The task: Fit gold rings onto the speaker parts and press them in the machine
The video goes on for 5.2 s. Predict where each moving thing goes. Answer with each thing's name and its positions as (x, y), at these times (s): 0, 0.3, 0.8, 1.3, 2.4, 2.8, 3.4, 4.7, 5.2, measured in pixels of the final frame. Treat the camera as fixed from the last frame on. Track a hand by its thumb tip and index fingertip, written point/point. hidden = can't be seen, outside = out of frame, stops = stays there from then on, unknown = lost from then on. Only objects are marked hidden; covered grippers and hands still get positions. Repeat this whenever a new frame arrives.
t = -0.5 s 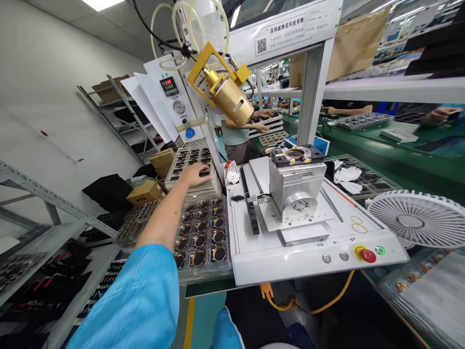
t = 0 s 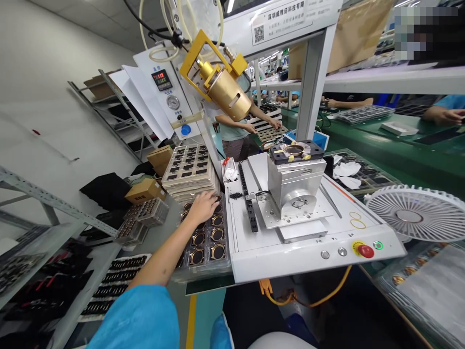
gold ring: (293, 149) (293, 149) (293, 149) (290, 149) (372, 261) (358, 268) (358, 270) (334, 315) (331, 314)
gold ring: hidden (216, 200) (227, 194) (251, 176) (288, 148) (293, 150) (290, 137) stops
left hand: (217, 200)/(219, 198) (220, 202)/(215, 205) (230, 197)/(228, 198) (269, 177)/(262, 177) (295, 174)/(298, 153) (290, 176)/(297, 151) (306, 275)/(309, 246) (343, 337)/(335, 298) (341, 325)/(331, 297)

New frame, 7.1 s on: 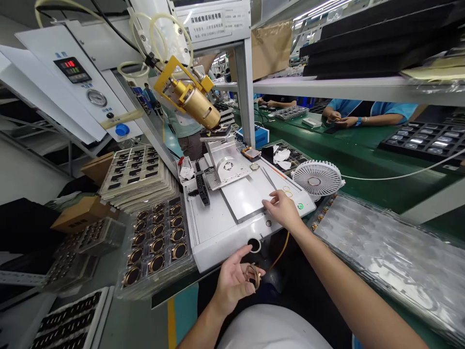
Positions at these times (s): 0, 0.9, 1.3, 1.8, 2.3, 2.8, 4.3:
gold ring: (252, 277) (273, 282) (266, 272) (262, 267) (262, 268) (261, 269) (252, 259)
black round speaker part: (254, 245) (272, 246) (274, 249) (264, 266) (262, 267) (261, 268) (252, 259)
left hand: (253, 292)/(251, 247) (283, 307)/(275, 259) (273, 292)/(264, 253) (268, 289)/(257, 253) (267, 289)/(257, 255) (267, 289)/(256, 256) (262, 273)/(248, 244)
right hand: (265, 201)/(271, 200) (266, 250)/(268, 245) (270, 249)/(272, 250) (261, 268)/(273, 263) (263, 270)/(272, 260) (257, 269)/(269, 267) (252, 256)/(263, 265)

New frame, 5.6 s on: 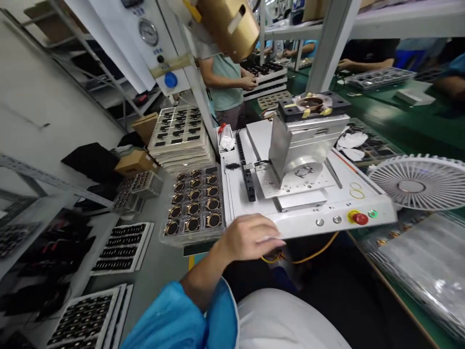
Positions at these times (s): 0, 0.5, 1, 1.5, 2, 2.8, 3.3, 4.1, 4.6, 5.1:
gold ring: (310, 103) (310, 103) (310, 103) (311, 98) (396, 152) (353, 235) (326, 268) (312, 266) (324, 273) (317, 291)
gold ring: hidden (191, 178) (217, 169) (241, 167) (305, 104) (292, 84) stops
left hand: (281, 243)/(280, 236) (198, 178)/(198, 180) (218, 177)/(214, 179) (237, 182)/(233, 182) (308, 103)/(306, 114) (299, 222)/(301, 206) (315, 274)/(317, 250) (314, 270)/(308, 252) (324, 282)/(320, 262) (312, 299)/(327, 267)

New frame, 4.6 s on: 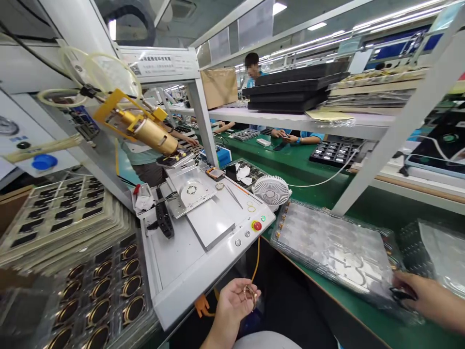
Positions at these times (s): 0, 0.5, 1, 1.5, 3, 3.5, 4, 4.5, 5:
gold ring: (249, 295) (240, 318) (234, 319) (219, 299) (246, 316) (230, 297) (234, 302) (233, 301) (223, 294)
black round speaker part: hidden (253, 291) (238, 275) (221, 267) (248, 276) (240, 293) (235, 301) (233, 300) (223, 293)
left hand: (251, 304)/(250, 284) (237, 332)/(250, 287) (231, 342)/(235, 273) (217, 311)/(222, 268) (255, 336)/(248, 293) (234, 318)/(227, 285) (241, 326)/(228, 289) (239, 325)/(224, 290) (227, 312)/(219, 284)

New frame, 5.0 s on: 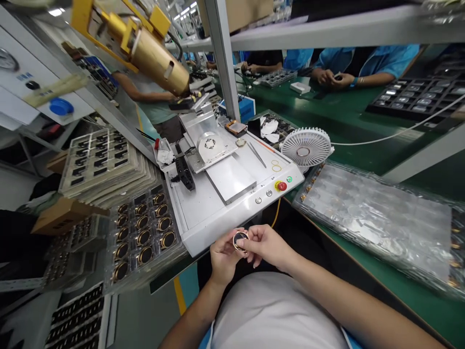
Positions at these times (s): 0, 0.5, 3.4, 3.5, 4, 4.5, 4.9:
gold ring: (185, 103) (185, 103) (185, 103) (185, 103) (187, 108) (225, 109) (281, 180)
gold ring: hidden hidden hidden (113, 199) (137, 188) (174, 106) (201, 110)
right hand: (236, 239)/(249, 242) (248, 187)/(260, 193) (280, 179)/(281, 185) (259, 150)/(261, 154) (202, 120)/(202, 117) (244, 128)/(249, 122) (284, 184)/(281, 178)

